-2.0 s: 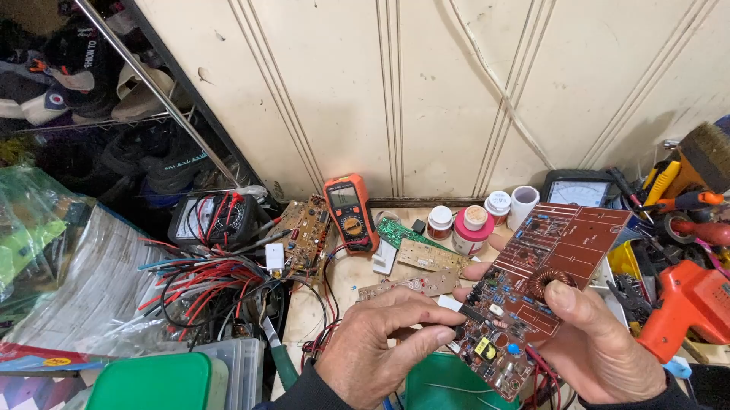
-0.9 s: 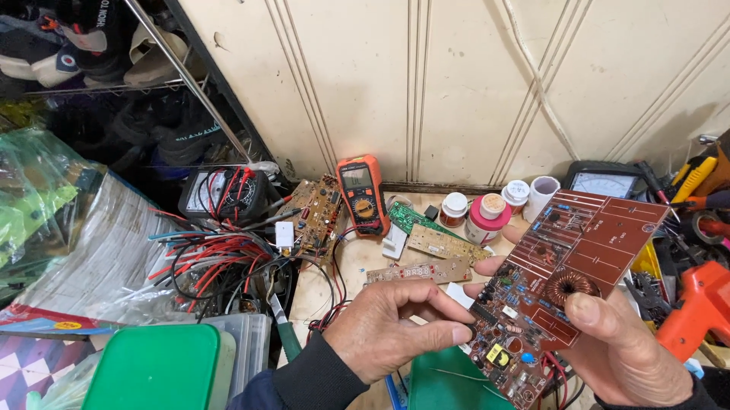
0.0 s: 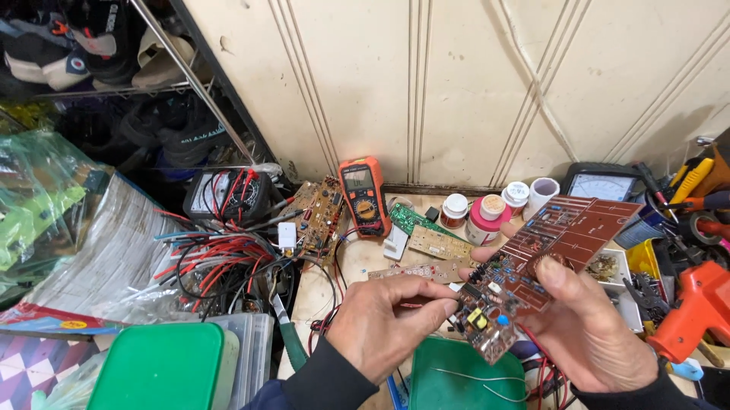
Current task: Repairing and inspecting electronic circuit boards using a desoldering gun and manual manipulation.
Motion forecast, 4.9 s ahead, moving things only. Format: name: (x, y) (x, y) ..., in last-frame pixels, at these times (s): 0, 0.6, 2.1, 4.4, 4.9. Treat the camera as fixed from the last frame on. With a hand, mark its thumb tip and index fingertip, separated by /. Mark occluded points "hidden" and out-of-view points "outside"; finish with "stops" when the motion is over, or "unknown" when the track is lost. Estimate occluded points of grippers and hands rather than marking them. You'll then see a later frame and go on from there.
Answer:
circuit board with brown component side and green solder side: (534, 271) (507, 258) (469, 344) hidden hidden
orange soldering gun: (698, 305) (698, 305) (698, 305) outside (699, 303)
left hand: (444, 309)/(448, 304) (448, 315)/(443, 298) outside/(449, 408) unknown
right hand: (546, 268)/(508, 227) (574, 257)/(551, 268) (475, 379)/(467, 377) (680, 332)/(672, 321) (636, 316)/(636, 331)

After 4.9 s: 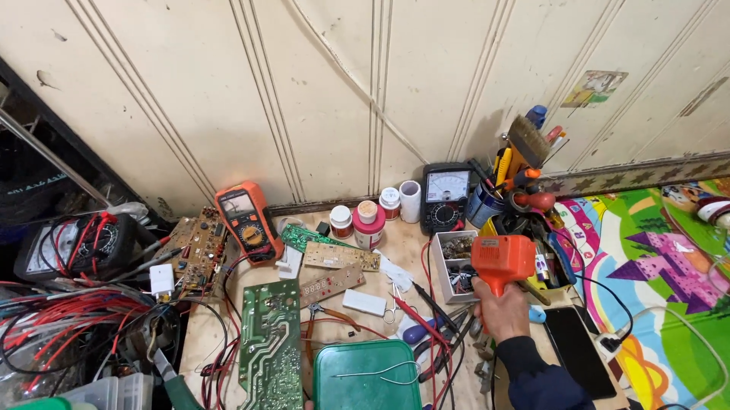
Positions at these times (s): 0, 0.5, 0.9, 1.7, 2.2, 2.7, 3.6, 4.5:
circuit board with brown component side and green solder side: hidden (215, 375) (193, 382) (189, 381) (124, 368) outside (332, 330) (340, 327)
orange soldering gun: (502, 262) (501, 263) (509, 266) (499, 345) (499, 353) (506, 368) (440, 409) outside
right hand: (478, 282)/(480, 295) (478, 282)/(482, 291) (479, 283)/(482, 276) (465, 356)/(473, 342) (469, 364)/(482, 336) (476, 367)/(487, 348) outside/(432, 388) outside/(422, 395)

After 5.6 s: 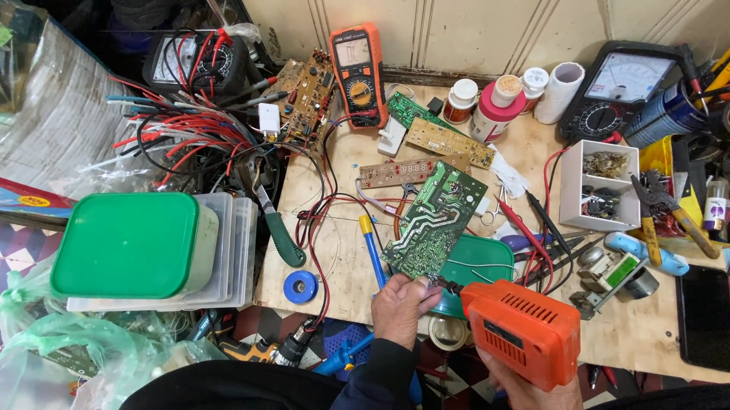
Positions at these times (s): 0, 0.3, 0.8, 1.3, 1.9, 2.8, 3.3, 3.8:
circuit board with brown component side and green solder side: (436, 222) (437, 222) (439, 223) (440, 225) (439, 225) (414, 240) (415, 250) (404, 251)
left hand: (422, 283)/(416, 284) (423, 283)/(417, 285) (424, 283)/(418, 283) (424, 282)/(417, 281) (424, 283)/(419, 282) (405, 292)/(405, 293) (402, 307)/(398, 309) (393, 304)/(393, 308)
right hand: (487, 355)/(500, 322) (485, 353)/(499, 308) (489, 354)/(503, 321) (491, 353)/(501, 313) (496, 352)/(508, 314) (496, 359)/(513, 323) (490, 368)/(506, 338) (490, 370)/(513, 327)

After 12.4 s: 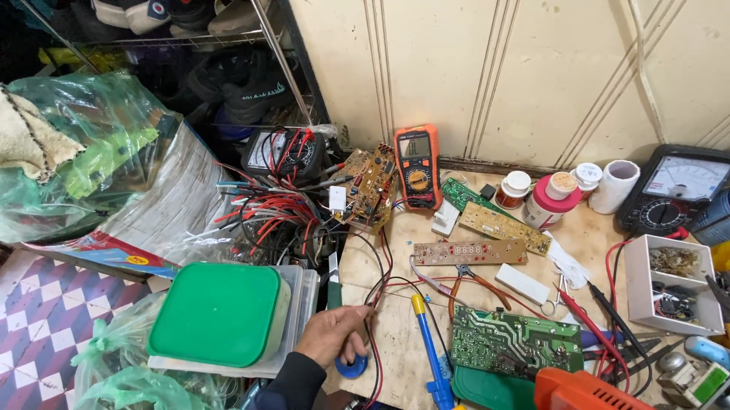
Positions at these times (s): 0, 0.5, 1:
thin solder wire: (378, 302) (356, 295) hidden
left hand: (359, 313)/(368, 315) (361, 320)/(367, 325) (356, 316)/(377, 280)

